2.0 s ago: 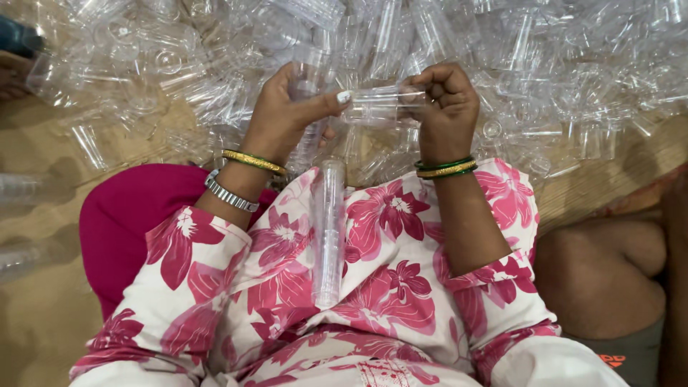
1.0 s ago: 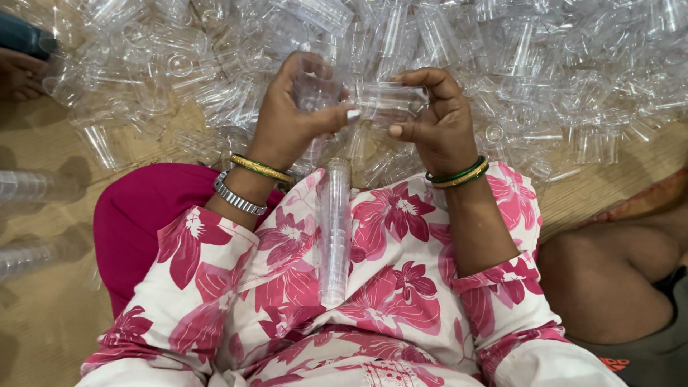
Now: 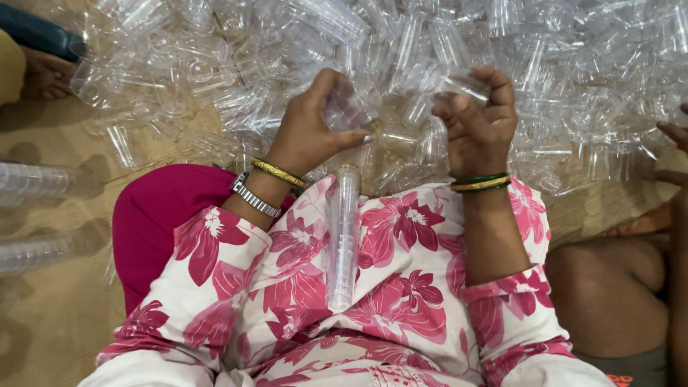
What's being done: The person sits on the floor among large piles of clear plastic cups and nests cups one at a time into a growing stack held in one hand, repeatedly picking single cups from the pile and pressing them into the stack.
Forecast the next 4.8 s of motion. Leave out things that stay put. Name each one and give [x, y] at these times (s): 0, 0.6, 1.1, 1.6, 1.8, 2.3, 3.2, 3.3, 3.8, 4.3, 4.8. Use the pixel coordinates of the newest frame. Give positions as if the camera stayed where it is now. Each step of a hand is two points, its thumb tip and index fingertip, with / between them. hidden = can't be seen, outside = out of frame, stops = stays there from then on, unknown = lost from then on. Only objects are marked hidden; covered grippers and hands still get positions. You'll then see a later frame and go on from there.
stack of clear plastic cups: [344, 110] [353, 116] [330, 105] [333, 99] [334, 102] [360, 121] [339, 105] [335, 105] [334, 95] [355, 108] [340, 87]
clear plastic cup: [458, 87] [384, 103] hidden hidden hidden hidden hidden hidden hidden hidden hidden
clear plastic cup: hidden hidden hidden hidden hidden hidden [391, 122] [391, 123] [392, 117] [459, 73] hidden
left hand: [369, 136]/[348, 90] [361, 141]/[349, 98] [356, 111]/[345, 88] [360, 121]/[345, 80] [362, 120]/[343, 77] [366, 144]/[354, 103] [363, 111]/[353, 92] [362, 114]/[352, 91] [360, 125]/[345, 74] [361, 141]/[347, 100] [358, 118]/[337, 82]
right hand: [451, 104]/[470, 73] [414, 127]/[437, 81] [391, 141]/[413, 95] [393, 139]/[412, 93] [397, 130]/[411, 86] [408, 113]/[405, 91] [374, 144]/[406, 93] [372, 146]/[407, 92] [387, 139]/[411, 94] [436, 101]/[473, 63] [383, 153]/[371, 141]

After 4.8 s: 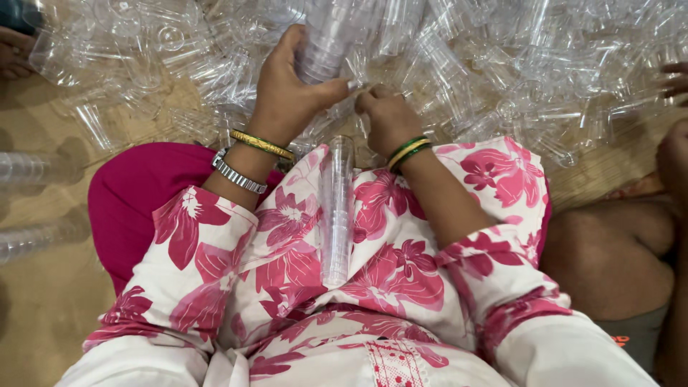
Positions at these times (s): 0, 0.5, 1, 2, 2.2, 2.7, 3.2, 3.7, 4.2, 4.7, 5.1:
stack of clear plastic cups: [326, 48] [324, 56] [329, 57] [335, 54] [335, 57] [372, 101] [339, 45] [334, 57] [331, 52] [332, 45] [331, 42]
clear plastic cup: hidden [396, 73] [387, 86] [386, 81] [387, 83] [405, 83] hidden hidden hidden hidden hidden
left hand: [347, 82]/[323, 43] [349, 65]/[333, 50] [355, 94]/[344, 45] [358, 102]/[346, 36] [361, 104]/[348, 41] [365, 135]/[356, 86] [355, 89]/[334, 56] [359, 75]/[347, 61] [356, 78]/[343, 51] [360, 81]/[341, 45] [358, 89]/[341, 36]
right hand: [377, 122]/[364, 109] [415, 66]/[418, 54] [409, 71]/[406, 56] [411, 69]/[411, 59] [411, 71]/[411, 61] [437, 63]/[436, 49] [392, 95]/[389, 83] [410, 71]/[409, 59] [403, 76]/[405, 66] [408, 70]/[411, 60] [408, 68]/[413, 52]

